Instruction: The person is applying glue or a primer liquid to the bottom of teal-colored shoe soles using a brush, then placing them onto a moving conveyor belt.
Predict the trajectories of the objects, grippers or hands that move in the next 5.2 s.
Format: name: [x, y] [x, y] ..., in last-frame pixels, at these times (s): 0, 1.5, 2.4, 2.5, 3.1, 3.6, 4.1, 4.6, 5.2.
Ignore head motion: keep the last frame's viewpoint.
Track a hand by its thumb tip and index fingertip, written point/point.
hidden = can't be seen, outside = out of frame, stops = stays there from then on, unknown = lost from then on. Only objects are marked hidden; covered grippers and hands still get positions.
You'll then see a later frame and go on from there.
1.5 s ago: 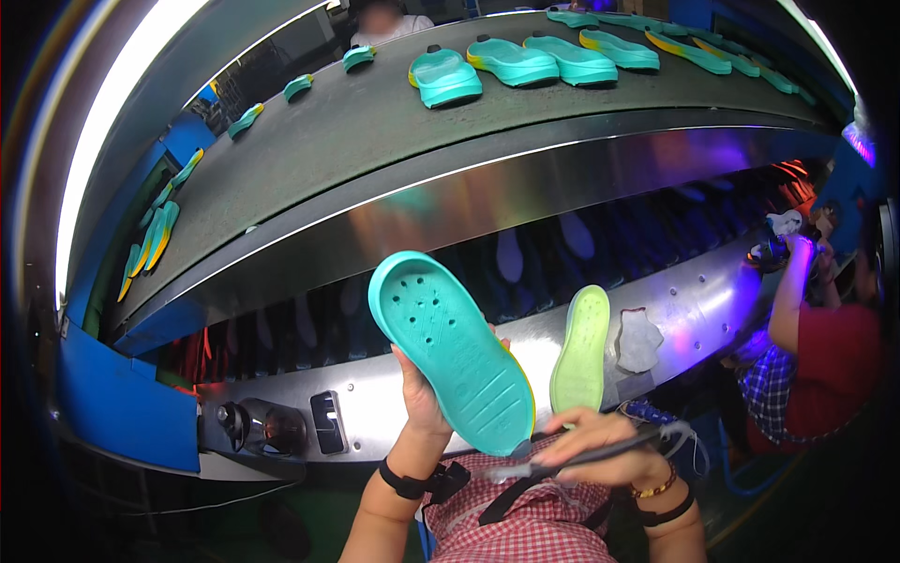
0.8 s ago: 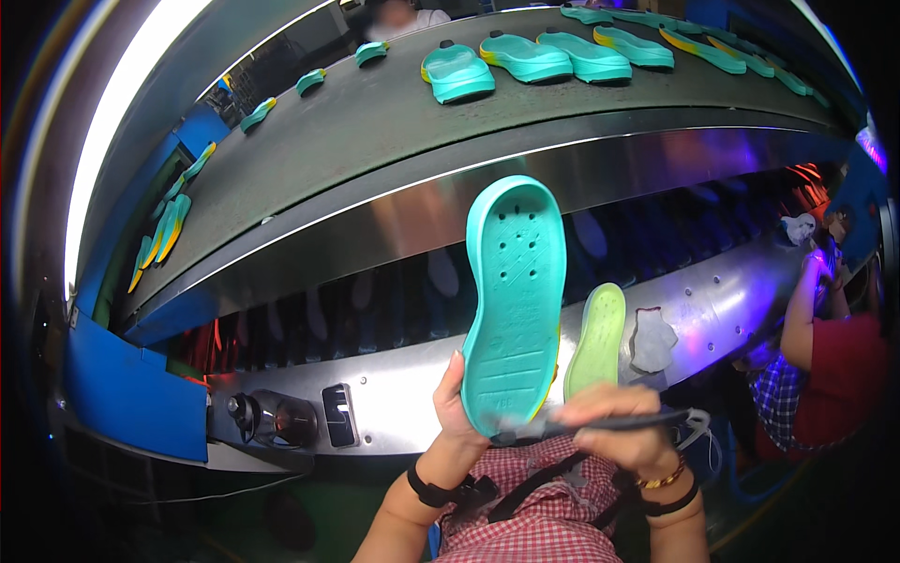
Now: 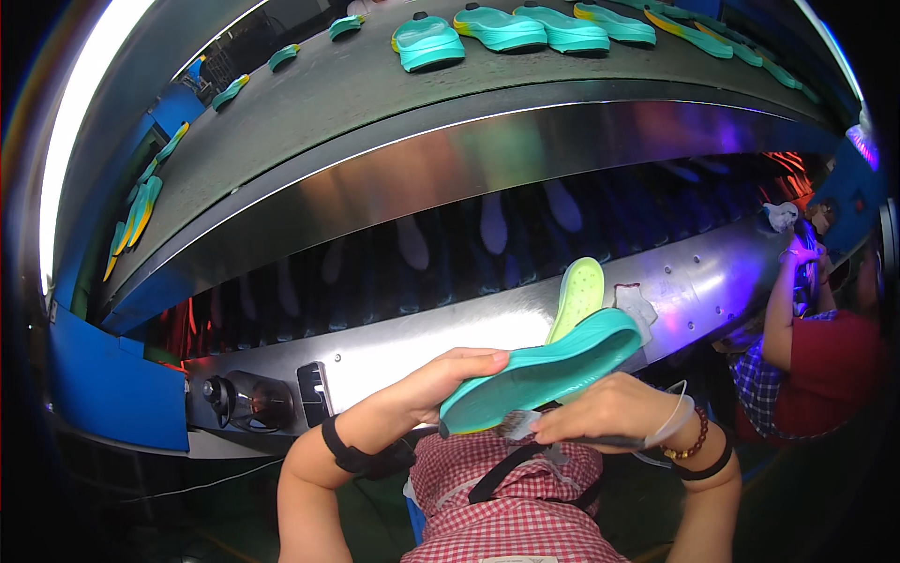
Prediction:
teal and yellow shoe sole: [541, 373] [508, 332] [172, 175] stops
teal and yellow shoe sole: [427, 42] [427, 42] [427, 42] [427, 42] [405, 74] [342, 229] [524, 361] [532, 353] [523, 351]
black glue brush with hose: [584, 435] [561, 397] [596, 356] [595, 357] [602, 352] [607, 341] [591, 357] [562, 335] [566, 395]
left hand: [503, 356]/[527, 365] [469, 336]/[499, 333] [221, 128]/[238, 114] [271, 107]/[278, 95] [379, 102]/[367, 105] [334, 310]/[357, 277] [463, 337]/[519, 320] [472, 329]/[529, 319] [462, 322]/[536, 308]
right hand: [568, 443]/[547, 438] [557, 411]/[544, 393] [611, 358]/[605, 344] [607, 360]/[602, 344] [603, 358]/[595, 342] [602, 344]/[595, 328] [581, 365]/[574, 347] [539, 337]/[537, 321] [552, 388]/[542, 371]

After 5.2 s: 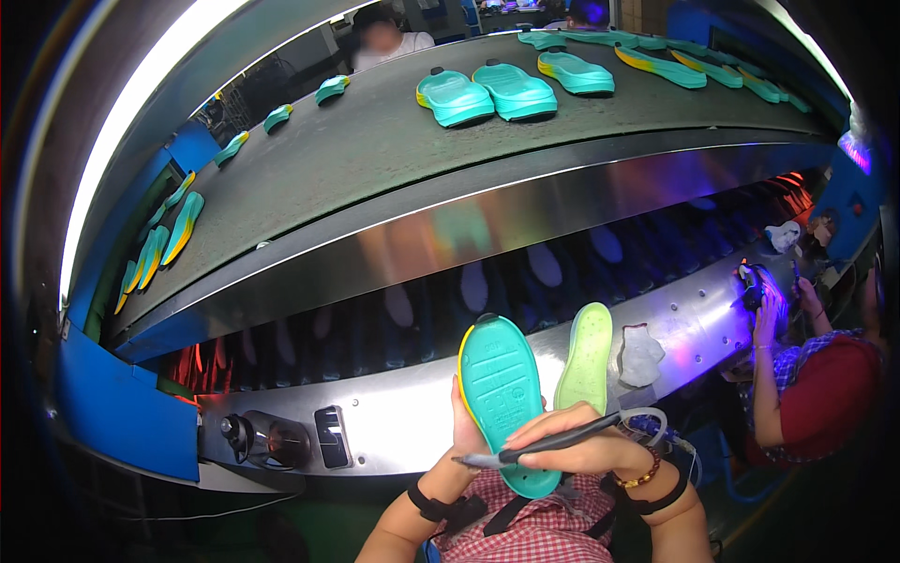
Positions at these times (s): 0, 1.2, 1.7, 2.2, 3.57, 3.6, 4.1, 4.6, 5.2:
teal and yellow shoe sole: [506, 403] [451, 361] [568, 367] [552, 411] [507, 386] [504, 384] [486, 361] [521, 325] [543, 306]
black glue brush with hose: [541, 445] [581, 422] [579, 454] [607, 445] [580, 429] [580, 448] [599, 434] [594, 434] [608, 418]
left hand: [449, 376]/[518, 362] [377, 374]/[465, 328] [498, 391]/[535, 384] [509, 395]/[536, 398] [434, 370]/[509, 346] [429, 370]/[504, 343] [398, 356]/[491, 322] [464, 368]/[527, 334] [481, 348]/[537, 327]
right hand: [528, 438]/[517, 423] [570, 437]/[560, 419] [573, 470]/[557, 457] [601, 459]/[580, 451] [568, 447]/[560, 432] [565, 458]/[555, 444] [590, 454]/[580, 437] [587, 435]/[577, 419] [593, 442]/[582, 427]

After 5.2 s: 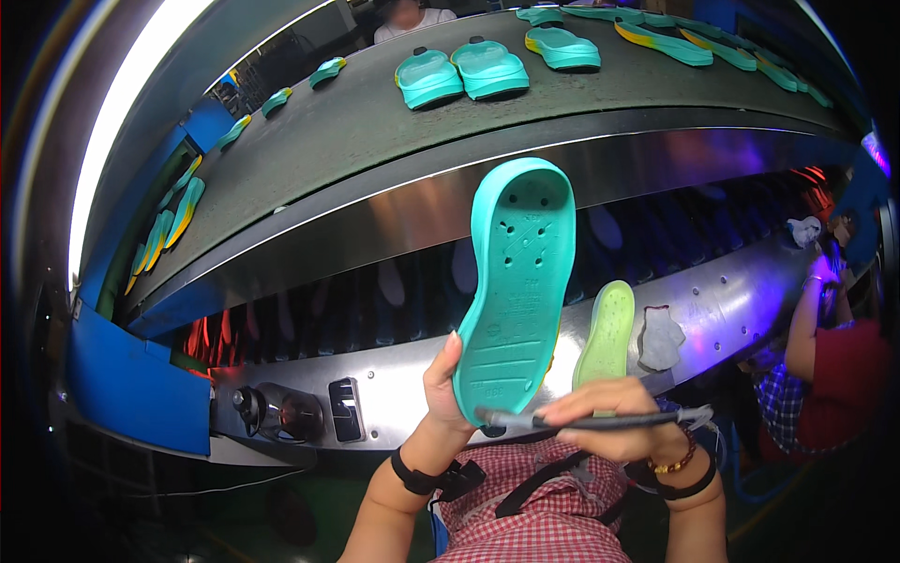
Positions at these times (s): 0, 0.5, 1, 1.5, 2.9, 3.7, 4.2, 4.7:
teal and yellow shoe sole: [517, 293] [567, 383] [552, 387] [553, 361] [542, 345] [216, 183] stops
teal and yellow shoe sole: [429, 79] [429, 79] [429, 79] [429, 79] [429, 79] [429, 79] [397, 137] [505, 353]
black glue brush with hose: [581, 422] [598, 431] [626, 408] [613, 402] [621, 356] [626, 369] [651, 358] [649, 351]
left hand: [451, 334]/[516, 314] [529, 366]/[556, 375] [524, 370]/[543, 379] [516, 354]/[547, 355] [502, 353]/[540, 346] [285, 145]/[296, 135] [331, 162]/[341, 155] [460, 366]/[517, 346]
right hand: [561, 447]/[550, 429] [598, 451]/[572, 442] [632, 420]/[602, 416] [606, 410]/[590, 393] [605, 360]/[605, 343] [626, 374]/[620, 358] [647, 365]/[648, 350] [646, 354]/[641, 341]

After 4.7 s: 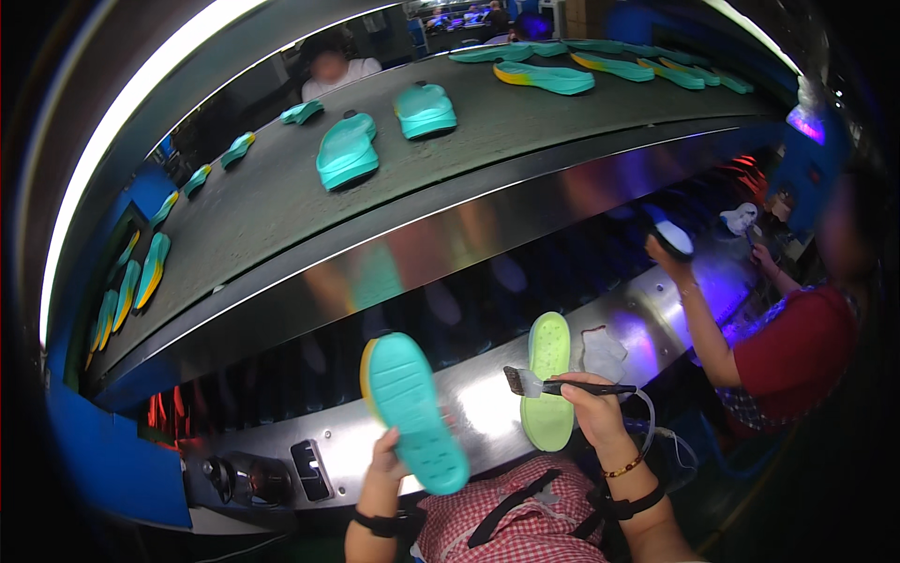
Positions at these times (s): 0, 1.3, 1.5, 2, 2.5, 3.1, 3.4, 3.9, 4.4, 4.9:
teal and yellow shoe sole: [412, 412] [478, 410] [454, 397] [414, 390] [424, 384] [532, 374] [538, 419] [511, 411] [456, 400] [460, 407]
black glue brush with hose: [567, 387] [528, 426] [542, 417] [560, 433] [564, 446] [557, 453] [583, 448] [578, 434] [591, 440] [568, 468]
left hand: [376, 427]/[434, 400] [415, 393]/[479, 374] [392, 392]/[463, 371] [349, 401]/[419, 360] [353, 395]/[432, 350] [470, 403]/[504, 389] [494, 413]/[519, 411] [453, 408]/[485, 404] [396, 384]/[451, 365] [395, 397]/[464, 365]
right hand: [563, 391]/[557, 378] [514, 446]/[503, 430] [518, 452]/[506, 437] [537, 444]/[527, 429] [546, 456]/[533, 443] [551, 467]/[532, 456] [580, 461]/[557, 458] [578, 448]/[560, 441] [578, 454]/[566, 439] [546, 469]/[536, 460]

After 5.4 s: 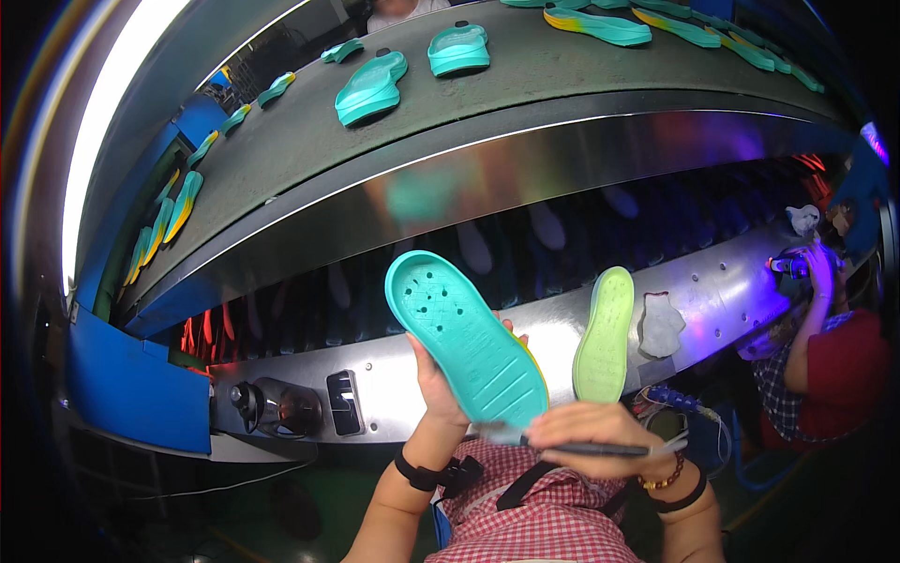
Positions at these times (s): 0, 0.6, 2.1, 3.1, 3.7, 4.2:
teal and yellow shoe sole: [467, 342] [493, 306] [556, 371] [512, 329] [231, 158] [231, 158]
teal and yellow shoe sole: [370, 87] [370, 87] [370, 87] [370, 87] [370, 87] [331, 187]
black glue brush with hose: [565, 446] [573, 403] [628, 395] [640, 413] [626, 362] [636, 347]
left hand: [398, 336]/[479, 303] [430, 345]/[503, 314] [516, 359]/[532, 369] [463, 351]/[490, 332] [360, 119]/[333, 100] [275, 274]/[271, 248]
right hand: [556, 457]/[544, 444] [558, 430]/[550, 410] [625, 412]/[600, 402] [603, 398]/[590, 383] [618, 373]/[613, 349] [634, 357]/[631, 340]

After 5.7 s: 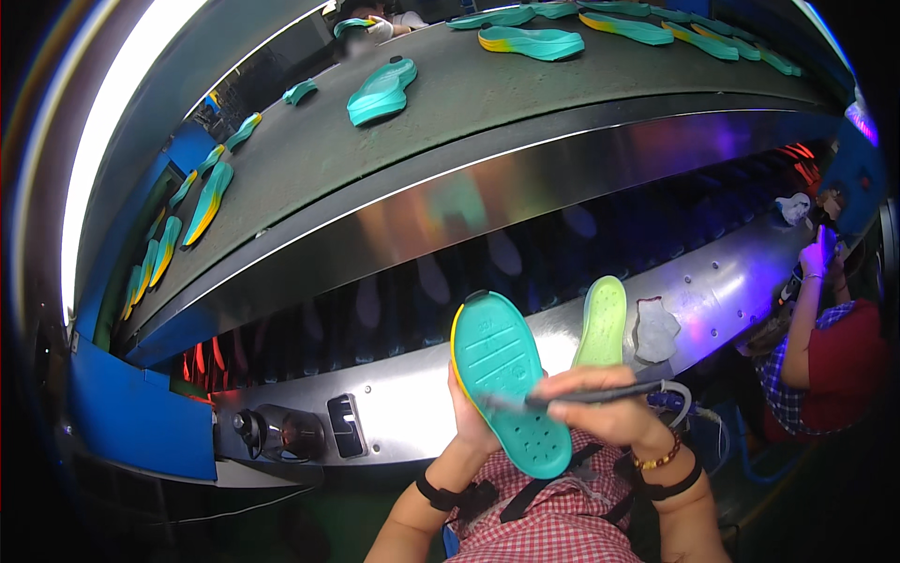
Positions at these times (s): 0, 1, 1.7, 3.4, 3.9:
teal and yellow shoe sole: [508, 383] [449, 355] [564, 371] [504, 374] [474, 347]
black glue brush with hose: [574, 397] [596, 417] [613, 440] [588, 393] [600, 406]
left hand: [443, 360]/[515, 344] [372, 357]/[459, 312] [517, 377]/[553, 378] [433, 357]/[506, 327] [416, 343]/[488, 307]
right hand: [543, 424]/[532, 406] [574, 437]/[561, 420] [591, 454]/[573, 443] [568, 439]/[560, 422] [593, 431]/[580, 411]

